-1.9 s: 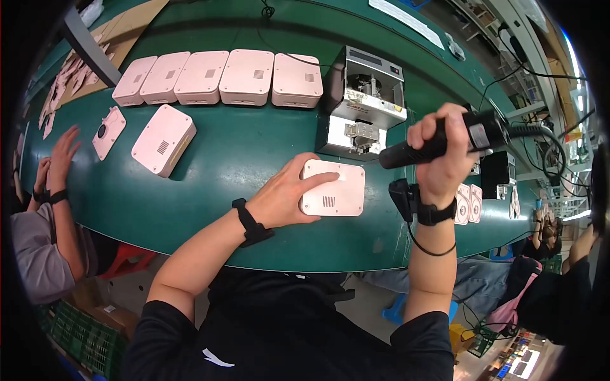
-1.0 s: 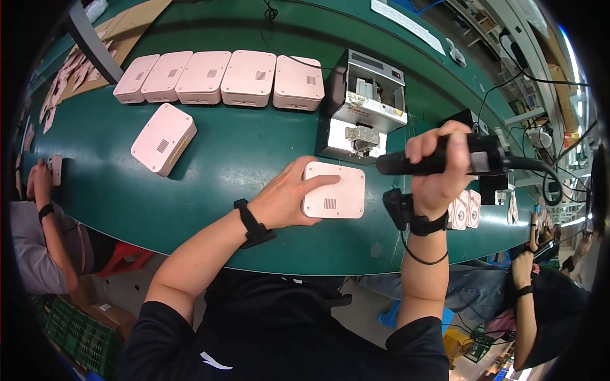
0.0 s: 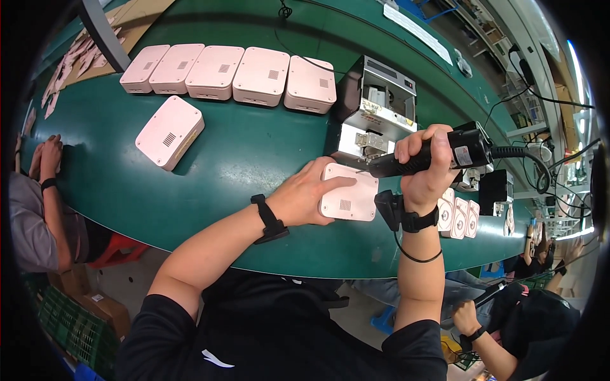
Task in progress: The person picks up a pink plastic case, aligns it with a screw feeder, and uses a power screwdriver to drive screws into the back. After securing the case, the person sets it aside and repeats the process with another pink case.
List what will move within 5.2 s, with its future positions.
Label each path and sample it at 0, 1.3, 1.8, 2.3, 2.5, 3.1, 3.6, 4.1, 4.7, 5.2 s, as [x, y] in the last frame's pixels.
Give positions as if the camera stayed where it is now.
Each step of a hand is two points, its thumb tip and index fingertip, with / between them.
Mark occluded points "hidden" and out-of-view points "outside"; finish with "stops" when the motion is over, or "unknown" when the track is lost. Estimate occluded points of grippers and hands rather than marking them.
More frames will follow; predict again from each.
black power screwdriver: [431, 156] [433, 160] [487, 164] [443, 158] [426, 160] [430, 160] [454, 182] [439, 209] [447, 142] [426, 210]
pink plastic case: [349, 193] [362, 195] [362, 194] [363, 195] [362, 195] [360, 195] [340, 187] stops
left hand: [330, 217]/[354, 182] [341, 218]/[367, 185] [343, 215]/[368, 183] [344, 217]/[368, 184] [343, 218]/[367, 185] [340, 218]/[364, 186] [319, 211]/[344, 176] unknown
right hand: [441, 134]/[428, 133] [457, 138]/[432, 128] [537, 164]/[517, 148] [463, 133]/[445, 130] [443, 136]/[428, 131] [445, 135]/[429, 130] [474, 160]/[454, 155] [451, 197]/[438, 190] [470, 114]/[448, 112] [450, 198]/[428, 185]

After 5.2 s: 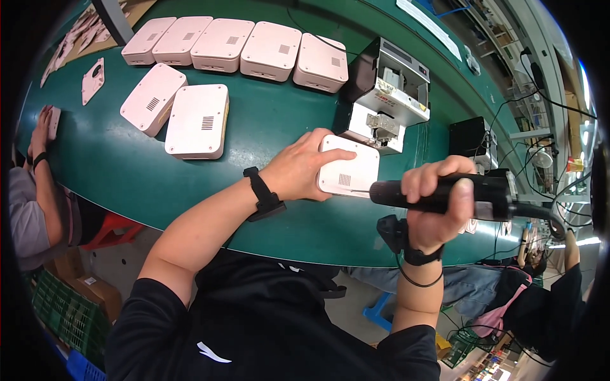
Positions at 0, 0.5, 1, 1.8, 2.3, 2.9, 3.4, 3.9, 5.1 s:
black power screwdriver: [442, 195] [444, 191] [453, 169] [411, 194] [506, 276] [458, 262] [462, 257] [468, 301] [469, 125]
pink plastic case: [349, 167] [349, 167] [349, 166] [345, 167] [365, 220] [383, 216] [384, 215] [430, 199] hidden
pink plastic case: [197, 121] [197, 121] [197, 121] [197, 121] [197, 121] [197, 121] [197, 121] [197, 121] [328, 169]
left hand: [328, 190]/[353, 156] [328, 190]/[353, 155] [329, 191]/[355, 156] [330, 192]/[355, 156] [335, 227]/[342, 192] [333, 222]/[371, 197] [336, 225]/[370, 196] [427, 171]/[399, 170] [304, 199]/[331, 157]
right hand: [468, 184]/[445, 169] [474, 182]/[452, 166] [491, 152]/[463, 136] [427, 187]/[404, 163] [541, 296]/[533, 270] [471, 254]/[459, 241] [471, 250]/[460, 237] [491, 309]/[484, 294] [490, 98]/[471, 95]

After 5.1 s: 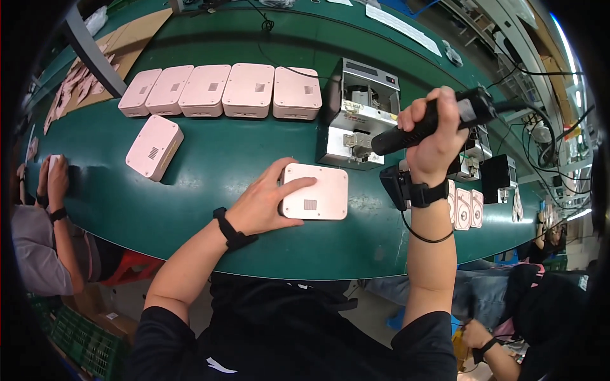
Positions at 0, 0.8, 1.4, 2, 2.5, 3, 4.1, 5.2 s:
black power screwdriver: [434, 123] [420, 160] [434, 132] [419, 147] [429, 123] [409, 147] [440, 179] [433, 199]
pink plastic case: [315, 191] [323, 193] [342, 192] [343, 192] [353, 194] [355, 193] [334, 187] [334, 187]
left hand: [297, 221]/[314, 180] [306, 222]/[324, 184] [325, 220]/[344, 183] [326, 219]/[344, 182] [336, 221]/[355, 185] [338, 220]/[357, 186] [318, 214]/[333, 177] [319, 215]/[335, 178]
right hand: [448, 90]/[431, 93] [432, 141]/[418, 139] [451, 106]/[430, 104] [430, 124]/[413, 124] [453, 100]/[432, 99] [421, 120]/[400, 120] [464, 152]/[439, 149] [460, 188]/[438, 177]

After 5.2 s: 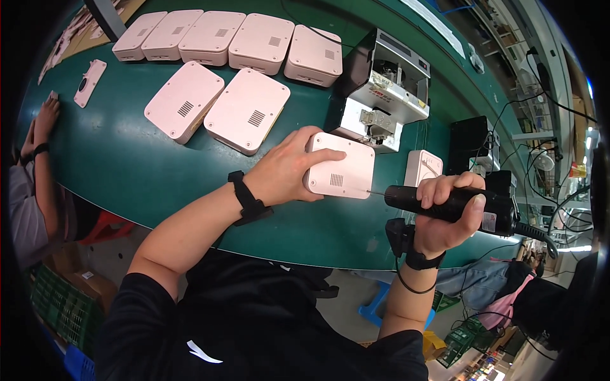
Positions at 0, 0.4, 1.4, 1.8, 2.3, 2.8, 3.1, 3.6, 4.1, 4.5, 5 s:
black power screwdriver: [452, 205] [448, 204] [448, 206] [431, 209] [463, 133] [417, 205] [392, 204] [519, 240] [475, 290] [470, 287] [488, 190]
pink plastic case: [340, 167] [341, 167] [340, 164] [342, 165] [342, 166] [345, 164] [344, 164] [334, 184] [375, 221] [387, 229] [387, 229]
pink plastic case: [247, 110] [247, 110] [247, 110] [247, 110] [247, 110] [247, 110] [247, 110] [247, 110] [247, 110] [259, 107] [335, 190]
left hand: [317, 193]/[343, 157] [316, 193]/[341, 157] [318, 191]/[344, 156] [319, 191]/[343, 155] [318, 192]/[343, 156] [322, 192]/[345, 155] [320, 193]/[343, 156] [319, 209]/[336, 166] [383, 181]/[352, 199] [279, 139]/[277, 93] [304, 215]/[340, 185]
right hand: [484, 201]/[461, 182] [482, 201]/[454, 184] [498, 210]/[457, 177] [468, 212]/[435, 184] [504, 124]/[473, 108] [469, 221]/[420, 170] [424, 219]/[390, 174] [567, 273]/[564, 228] [506, 305]/[500, 282] [499, 295]/[491, 276] [523, 186]/[501, 160]

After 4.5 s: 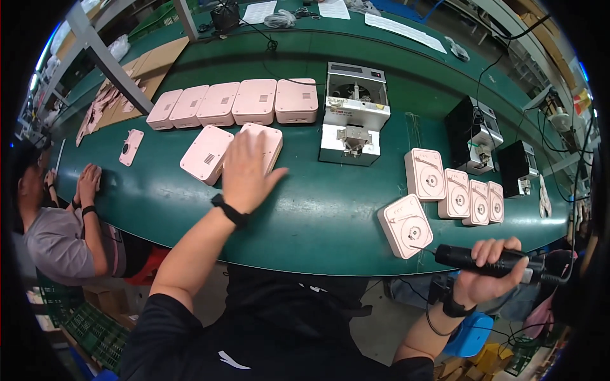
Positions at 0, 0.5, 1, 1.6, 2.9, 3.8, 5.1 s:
black power screwdriver: [490, 263] [440, 145] [412, 122] [410, 148] [387, 129] [346, 124] [413, 170]
pink plastic case: [259, 150] [330, 200] [325, 189] hidden hidden [335, 186] [322, 182]
left hand: [282, 172]/[270, 136] [313, 229]/[334, 196] [313, 218]/[325, 181] unknown
right hand: [527, 262]/[510, 243] [473, 122]/[443, 114] [424, 90]/[407, 97] [417, 125]/[404, 128] [392, 103]/[379, 109] [342, 100]/[338, 105] [432, 144]/[411, 144]

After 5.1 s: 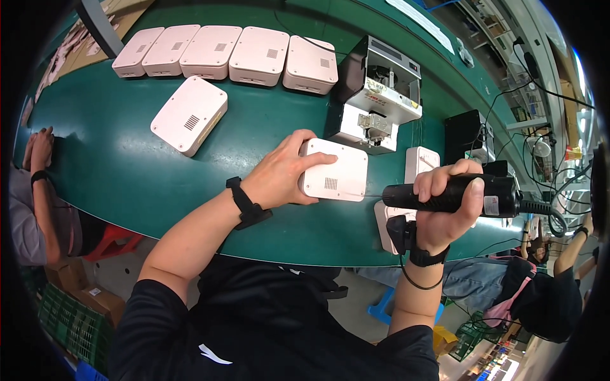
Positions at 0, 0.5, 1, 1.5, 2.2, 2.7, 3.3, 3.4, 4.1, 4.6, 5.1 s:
black power screwdriver: [453, 195] [454, 206] [444, 202] [439, 196] [448, 196] [422, 202] [452, 141] [444, 164] [383, 199] [512, 236] [473, 276]
pink plastic case: [334, 170] [334, 170] [334, 170] [334, 169] [335, 168] [335, 168] [337, 169] [338, 168] [338, 166] [331, 193] [352, 209]
right hand: [480, 180]/[455, 168] [483, 198]/[458, 181] [474, 194]/[450, 178] [465, 186]/[443, 171] [492, 185]/[456, 164] [446, 202]/[420, 179] [487, 121]/[458, 111] [488, 145]/[452, 132] [409, 212]/[381, 171] [560, 265]/[550, 214] [506, 283]/[495, 263]

